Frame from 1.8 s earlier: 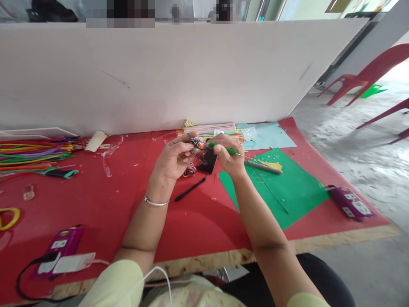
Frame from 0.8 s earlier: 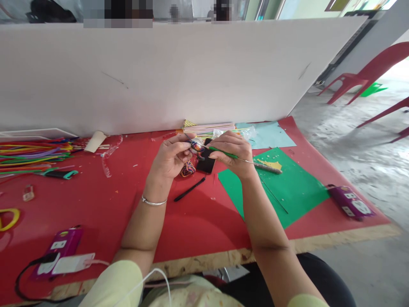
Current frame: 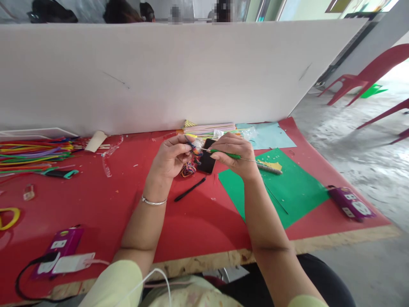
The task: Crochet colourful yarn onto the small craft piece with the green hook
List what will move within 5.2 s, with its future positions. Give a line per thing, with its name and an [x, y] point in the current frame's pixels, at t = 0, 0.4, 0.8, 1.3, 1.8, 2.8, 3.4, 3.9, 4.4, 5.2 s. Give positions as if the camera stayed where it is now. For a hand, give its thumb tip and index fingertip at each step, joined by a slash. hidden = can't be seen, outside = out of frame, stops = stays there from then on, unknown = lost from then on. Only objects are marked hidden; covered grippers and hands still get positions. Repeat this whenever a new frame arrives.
green-handled crochet hook: [224, 153] [220, 150] [214, 151] [220, 151] [220, 149] [222, 149] [221, 152] [229, 152] [223, 153] [219, 147]
left hand: [192, 148]/[193, 141] [200, 144]/[196, 133] [197, 141]/[193, 131] [194, 147]/[196, 136] [196, 145]/[197, 135] [200, 142]/[194, 133] [195, 142]/[190, 132] [196, 147]/[195, 139] [194, 143]/[193, 136] [202, 145]/[197, 135]
right hand: [208, 158]/[207, 153] [207, 143]/[204, 153] [211, 143]/[202, 150] [207, 151]/[203, 147] [209, 148]/[204, 146] [212, 151]/[206, 145] [206, 155]/[203, 145] [211, 156]/[208, 150] [207, 156]/[205, 148] [214, 135]/[205, 148]

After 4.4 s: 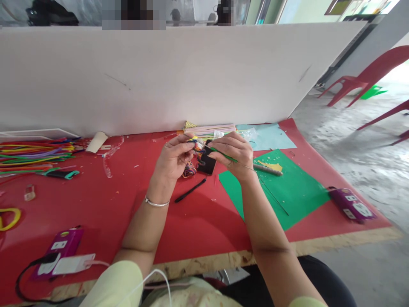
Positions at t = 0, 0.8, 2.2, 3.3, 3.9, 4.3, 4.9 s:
green-handled crochet hook: [223, 154] [220, 148] [217, 147] [221, 147] stops
left hand: [195, 144]/[193, 137] [202, 146]/[198, 136] [201, 140]/[196, 131] [197, 151]/[200, 141] stops
right hand: [208, 156]/[205, 149] [215, 136]/[205, 149] [217, 135]/[205, 142] stops

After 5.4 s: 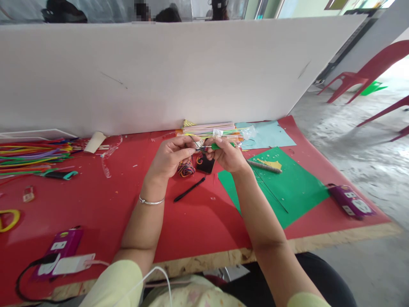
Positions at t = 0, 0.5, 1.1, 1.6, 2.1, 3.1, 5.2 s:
green-handled crochet hook: [221, 146] [219, 146] [202, 132] [191, 120] [194, 122] [183, 159] [195, 176]
small multicoloured crochet piece: [200, 148] [202, 147] [190, 147] [187, 136] [188, 137] [181, 169] [185, 182]
black smartphone: [206, 160] [206, 160] [206, 160] [206, 160] [206, 160] [206, 160] [195, 155]
left hand: [197, 152]/[199, 141] [202, 147]/[200, 143] [188, 135]/[186, 140] [181, 127]/[176, 139] [183, 130]/[178, 139] [177, 165]/[172, 173] [183, 178]/[183, 181]
right hand: [216, 136]/[208, 146] [211, 137]/[205, 147] [199, 157]/[197, 152] [217, 140]/[213, 140] [214, 145]/[213, 145] [218, 160]/[213, 159] [210, 148]/[205, 151]

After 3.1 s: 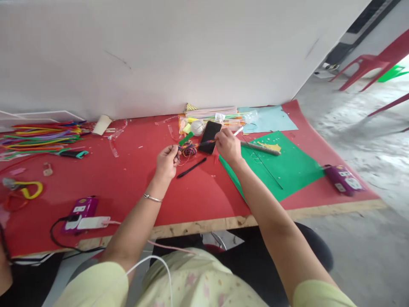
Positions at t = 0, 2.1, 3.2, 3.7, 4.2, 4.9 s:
green-handled crochet hook: [187, 138] [198, 155] stops
small multicoloured crochet piece: [184, 148] [188, 161] stops
black smartphone: [210, 137] [198, 136] stops
left hand: [180, 143]/[176, 151] [187, 156]/[186, 160] [190, 154]/[189, 158] stops
right hand: [219, 141]/[214, 140] [212, 130]/[208, 134] [208, 138]/[203, 135] [207, 141]/[201, 137] [202, 143]/[198, 137] [202, 142]/[199, 138]

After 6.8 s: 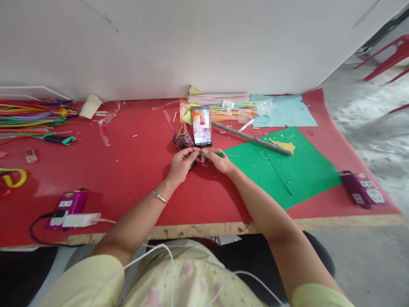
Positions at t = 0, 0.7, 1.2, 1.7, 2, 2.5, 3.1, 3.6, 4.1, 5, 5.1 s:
green-handled crochet hook: [217, 153] [218, 151] [218, 152] [214, 154] [197, 142] [187, 141] [185, 144] [181, 145] stops
small multicoloured crochet piece: [200, 155] [199, 154] [200, 152] [197, 155] [186, 146] [183, 147] [177, 141] stops
left hand: [200, 151]/[200, 152] [197, 153]/[194, 147] [197, 151]/[195, 147] [197, 150]/[193, 147] [181, 143]/[176, 141] [178, 141]/[173, 142] [177, 142]/[173, 142] stops
right hand: [202, 149]/[202, 161] [206, 145]/[203, 156] [205, 145]/[202, 156] [199, 153]/[199, 160] [205, 150]/[204, 147] [208, 150]/[208, 148] [217, 139]/[224, 126] [226, 134]/[230, 129] stops

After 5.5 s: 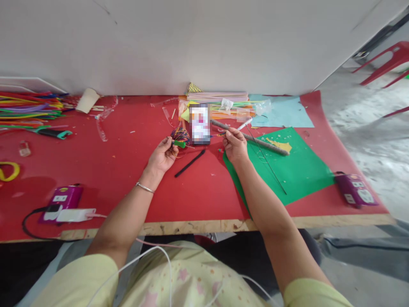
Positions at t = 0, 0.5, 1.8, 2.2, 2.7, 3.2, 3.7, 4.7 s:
green-handled crochet hook: [180, 144] [179, 144] [182, 146] [183, 147] [183, 147] [183, 147] [184, 147] [190, 150]
small multicoloured crochet piece: [173, 141] [173, 141] [174, 141] [175, 141] [175, 142] [175, 142] [175, 142] [179, 146]
right hand: [225, 133]/[229, 129] [225, 133]/[229, 129] [225, 133]/[229, 130] [225, 133]/[227, 130] [224, 132]/[226, 131] [224, 132]/[226, 131] [223, 132]/[225, 132] [208, 139]/[201, 129]

